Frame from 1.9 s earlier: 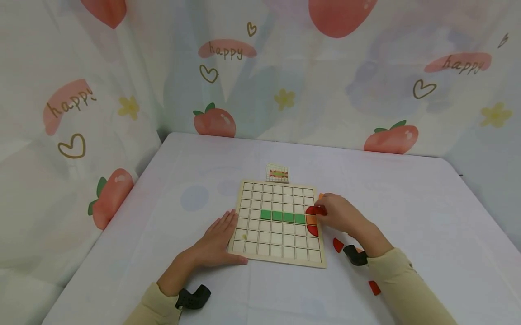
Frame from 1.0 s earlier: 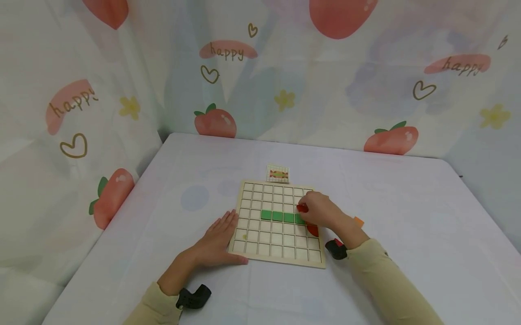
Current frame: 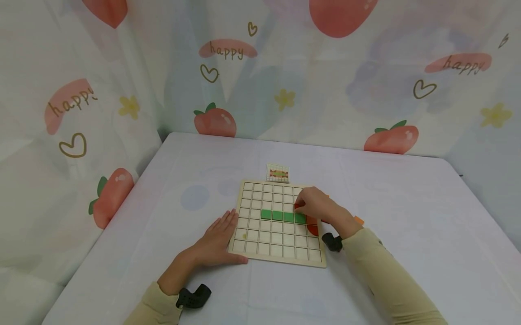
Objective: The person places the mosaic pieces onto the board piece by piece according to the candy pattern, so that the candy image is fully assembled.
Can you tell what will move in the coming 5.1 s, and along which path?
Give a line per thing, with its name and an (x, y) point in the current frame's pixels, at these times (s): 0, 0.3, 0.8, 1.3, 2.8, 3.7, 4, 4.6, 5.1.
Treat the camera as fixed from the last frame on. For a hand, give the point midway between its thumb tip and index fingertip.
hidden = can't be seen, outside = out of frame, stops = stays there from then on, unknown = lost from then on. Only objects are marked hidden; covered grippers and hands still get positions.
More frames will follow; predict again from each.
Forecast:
right hand: (304, 213) (304, 212) (304, 210) (314, 205) (330, 216) (331, 220) (333, 222) (337, 223) (336, 229)

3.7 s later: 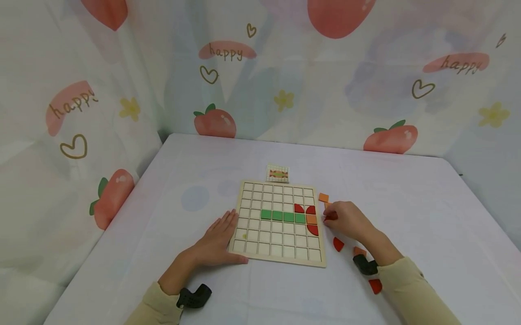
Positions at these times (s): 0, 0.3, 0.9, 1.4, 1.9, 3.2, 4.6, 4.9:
red quarter-circle mosaic piece: (331, 216) (332, 217) (332, 221) (332, 224) (333, 225) (313, 224) (301, 229) (301, 230)
right hand: (331, 219) (333, 222) (336, 222) (336, 228) (336, 229) (319, 228) (306, 234) (308, 234)

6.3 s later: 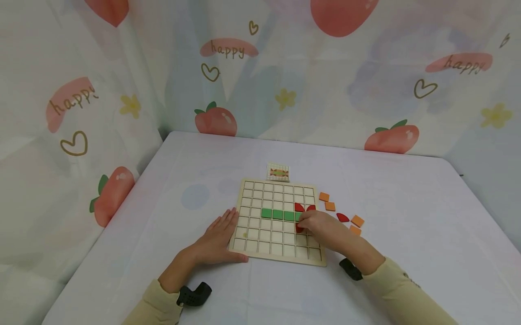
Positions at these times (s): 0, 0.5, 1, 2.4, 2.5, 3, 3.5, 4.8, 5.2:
orange square mosaic piece: (330, 206) (330, 206) (330, 206) (330, 206) (330, 206) (331, 207) (330, 206) (320, 208) (314, 211)
right hand: (310, 231) (308, 231) (313, 226) (332, 212) (333, 211) (337, 212) (337, 209) (326, 212) (321, 215)

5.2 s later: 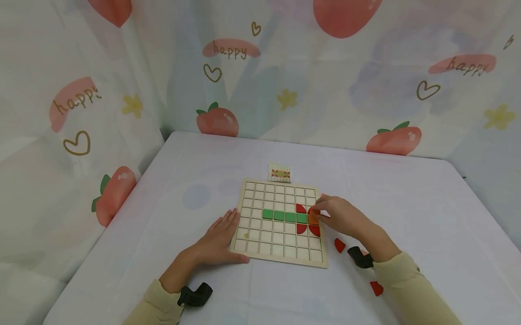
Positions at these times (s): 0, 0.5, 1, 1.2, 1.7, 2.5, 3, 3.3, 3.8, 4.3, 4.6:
orange square mosaic piece: (315, 212) (304, 217) (296, 226) (293, 227) stops
right hand: (322, 216) (310, 222) (302, 230) (300, 231) (298, 233) (298, 233) (299, 233) (307, 222) (315, 211) (322, 203) (327, 200)

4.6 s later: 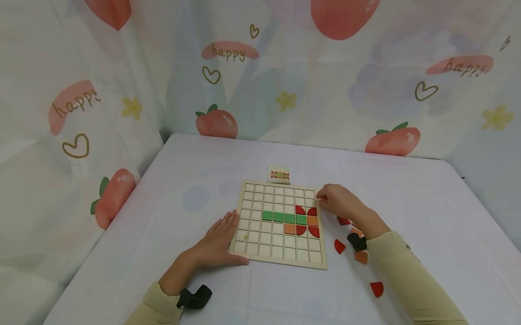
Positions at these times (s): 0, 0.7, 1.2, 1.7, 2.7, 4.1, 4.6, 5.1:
orange square mosaic piece: (324, 200) (326, 198) (325, 198) (322, 197) (302, 202) (289, 208) stops
right hand: (326, 201) (330, 199) (330, 200) (325, 199) (307, 208) (296, 212) stops

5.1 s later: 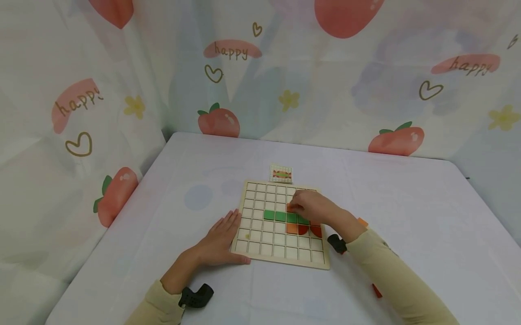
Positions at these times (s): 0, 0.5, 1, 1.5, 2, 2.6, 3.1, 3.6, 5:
orange square mosaic piece: hidden hidden (357, 236) (357, 236) (357, 236) (357, 236) (359, 234) (360, 235) (327, 216)
right hand: (300, 211) (315, 211) (329, 212) (341, 216) (350, 221) (357, 230) (362, 238) (362, 239) (332, 219)

